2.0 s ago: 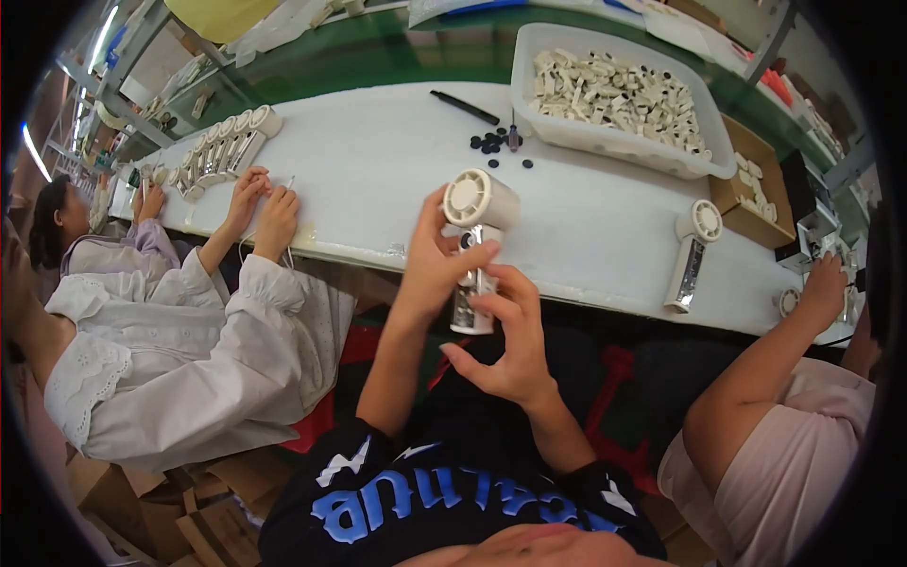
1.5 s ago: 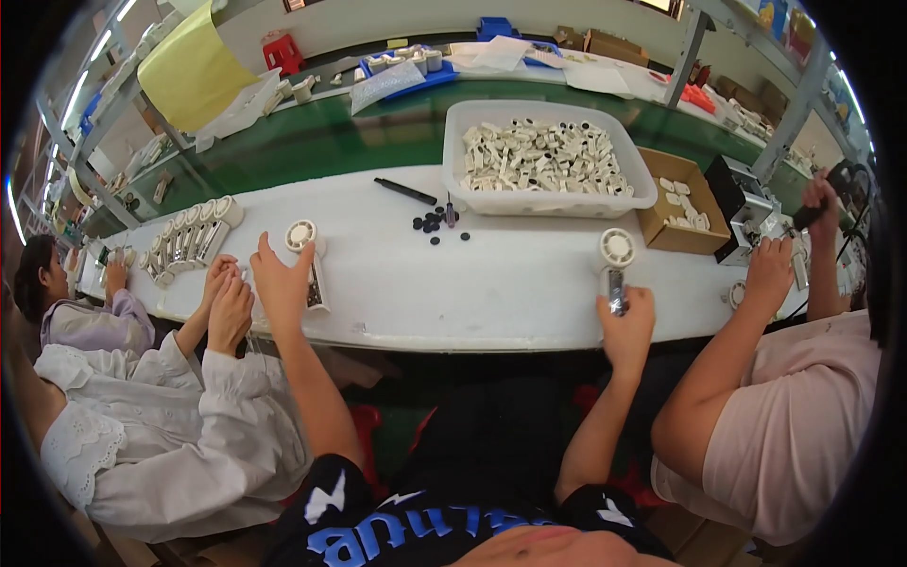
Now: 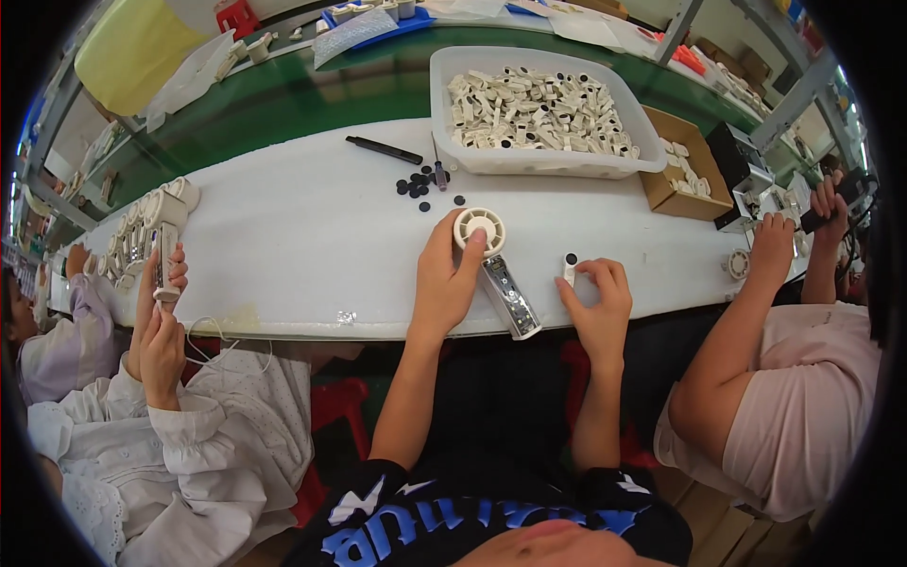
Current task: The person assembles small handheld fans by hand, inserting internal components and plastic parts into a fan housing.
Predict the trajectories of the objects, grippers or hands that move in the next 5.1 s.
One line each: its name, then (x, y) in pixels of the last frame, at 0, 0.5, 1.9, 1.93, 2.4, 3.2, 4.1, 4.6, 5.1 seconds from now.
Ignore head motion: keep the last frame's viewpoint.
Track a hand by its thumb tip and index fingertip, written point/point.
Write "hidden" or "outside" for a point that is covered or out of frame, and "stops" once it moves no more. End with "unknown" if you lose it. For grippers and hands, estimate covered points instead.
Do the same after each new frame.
cream handheld fan: (492, 262) (488, 259) (497, 260) (498, 261) (502, 263) (505, 258) (510, 263) (510, 264) (470, 278)
small white plastic insert with black disc: (570, 268) (513, 278) (515, 275) (515, 275) (518, 278) (524, 271) (529, 269) (516, 284) (501, 301)
left hand: (477, 232)/(466, 215) (470, 232)/(467, 214) (520, 265)/(466, 207) (520, 265)/(467, 207) (519, 260)/(469, 203) (500, 241)/(478, 203) (515, 249)/(494, 210) (521, 248)/(499, 208) (482, 293)/(452, 234)
right hand: (564, 286)/(573, 270) (515, 295)/(524, 272) (511, 319)/(526, 286) (511, 319)/(526, 286) (510, 315)/(528, 281) (508, 303)/(529, 264) (498, 302)/(535, 284) (498, 309)/(539, 287) (509, 311)/(521, 272)

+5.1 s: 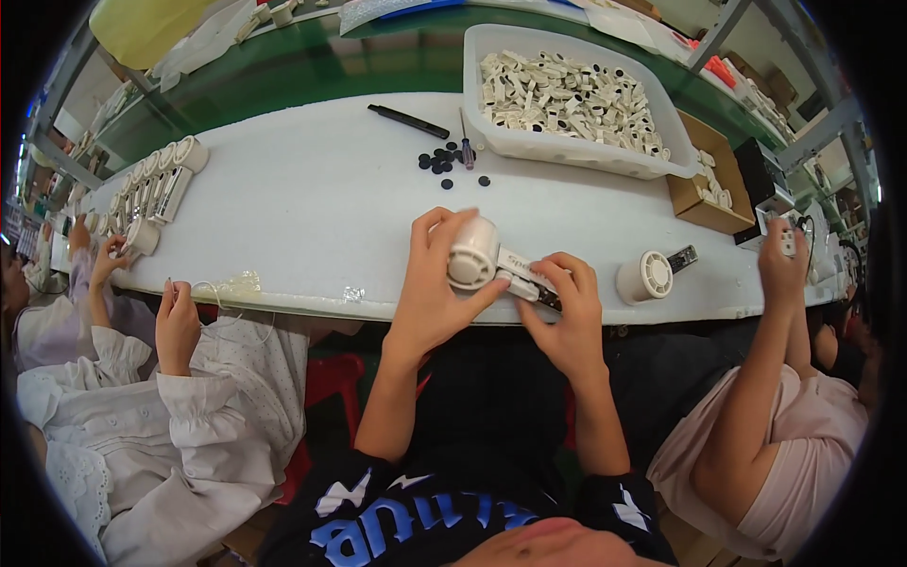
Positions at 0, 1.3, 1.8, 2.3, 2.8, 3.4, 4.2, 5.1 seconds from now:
cream handheld fan: (496, 262) (495, 272) (519, 247) (546, 233) (526, 233) (519, 239) (526, 240) (484, 359)
small white plastic insert with black disc: (522, 288) (515, 290) (527, 254) (560, 234) (544, 233) (537, 237) (544, 245) hidden
left hand: (503, 278)/(477, 213) (503, 293)/(489, 231) (510, 257)/(525, 227) (527, 241)/(550, 209) (497, 247)/(525, 216) (492, 252)/(524, 222) (498, 255)/(532, 224) (501, 360)/(515, 339)
right hand: (527, 299)/(544, 260) (520, 299)/(532, 257) (534, 265)/(545, 249) (548, 265)/(575, 234) (537, 269)/(559, 231) (532, 269)/(549, 237) (535, 277)/(550, 248) (531, 329)/(507, 312)

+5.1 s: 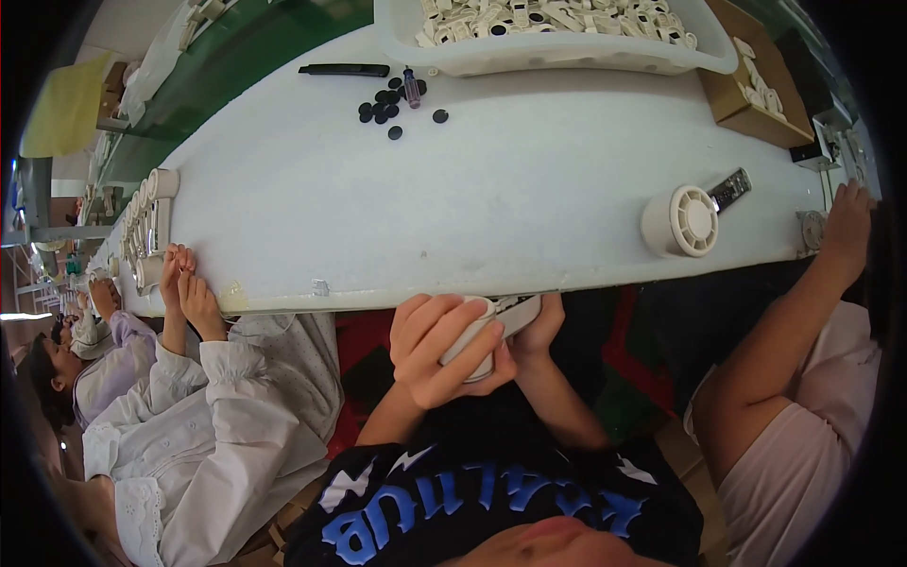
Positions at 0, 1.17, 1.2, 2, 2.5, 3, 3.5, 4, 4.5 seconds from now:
cream handheld fan: (483, 329) (481, 328) (477, 340) (446, 384) (303, 311) (289, 332) (225, 221) (157, 250) (157, 250)
cream handheld fan: (692, 215) (692, 215) (692, 215) (692, 215) (692, 215) (692, 215) (692, 215) (674, 197) (445, 204)
left hand: (491, 339)/(497, 322) (487, 317)/(478, 289) (481, 321)/(468, 292) (479, 375)/(383, 293) (353, 314)/(315, 253) (365, 332)/(277, 249) (278, 239)/(210, 213) (438, 238)/(383, 163) (450, 218)/(410, 155)
right hand: (548, 275)/(518, 258) (560, 280)/(534, 285) (570, 295)/(545, 300) (503, 375)/(507, 322) (494, 357)/(483, 311) (585, 311)/(574, 279) (711, 230)/(730, 195) (646, 205)/(666, 160) (550, 7)/outside

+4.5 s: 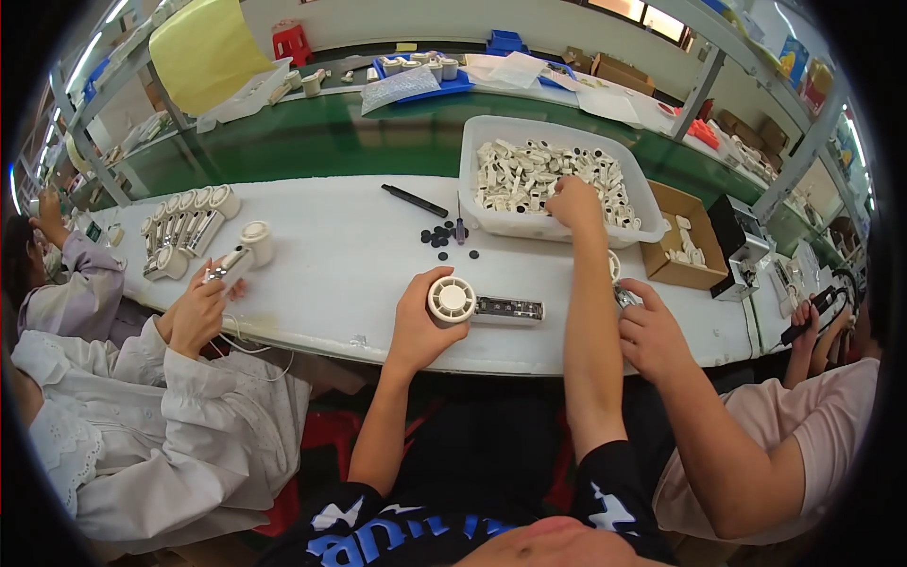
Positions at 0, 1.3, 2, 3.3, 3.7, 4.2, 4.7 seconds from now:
cream handheld fan: (475, 303) (452, 304) (450, 300) (469, 294) (466, 299) (457, 318) (458, 309)
small white plastic insert with black disc: hidden (481, 320) (478, 315) (489, 308) (486, 310) (476, 338) (478, 329)
left hand: (463, 322)/(449, 275) (438, 325)/(438, 269) (449, 315)/(438, 264) (481, 290)/(449, 251) (479, 299)/(448, 254) (459, 342)/(442, 287) (467, 322)/(452, 277)
right hand: (552, 199)/(558, 183) (479, 333)/(482, 311) (477, 333)/(480, 309) (489, 339)/(491, 301) (492, 340)/(494, 307) (477, 349)/(485, 310) (482, 333)/(491, 303)

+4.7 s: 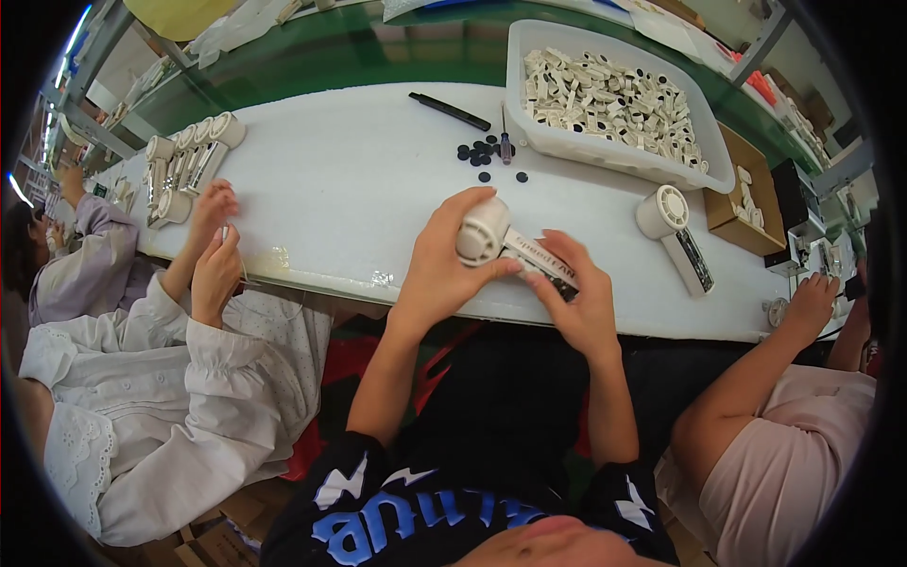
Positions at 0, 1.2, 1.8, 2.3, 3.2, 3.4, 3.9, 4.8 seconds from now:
cream handheld fan: (507, 247) (552, 217) (547, 219) (551, 221) (556, 218) (551, 222) (549, 227) (507, 344)
small white plastic insert with black disc: (527, 269) (565, 220) (560, 225) (562, 220) hidden hidden hidden hidden
left hand: (515, 259)/(499, 203) (535, 235)/(562, 202) (530, 238)/(555, 206) (535, 237)/(557, 206) (537, 237)/(557, 200) (538, 243)/(554, 204) (536, 253)/(553, 214) (516, 348)/(521, 321)
right hand: (531, 274)/(544, 238) (556, 250)/(578, 216) (557, 261)/(571, 223) (560, 252)/(573, 217) (564, 249)/(581, 210) (562, 251)/(576, 214) (559, 259)/(573, 219) (556, 336)/(530, 327)

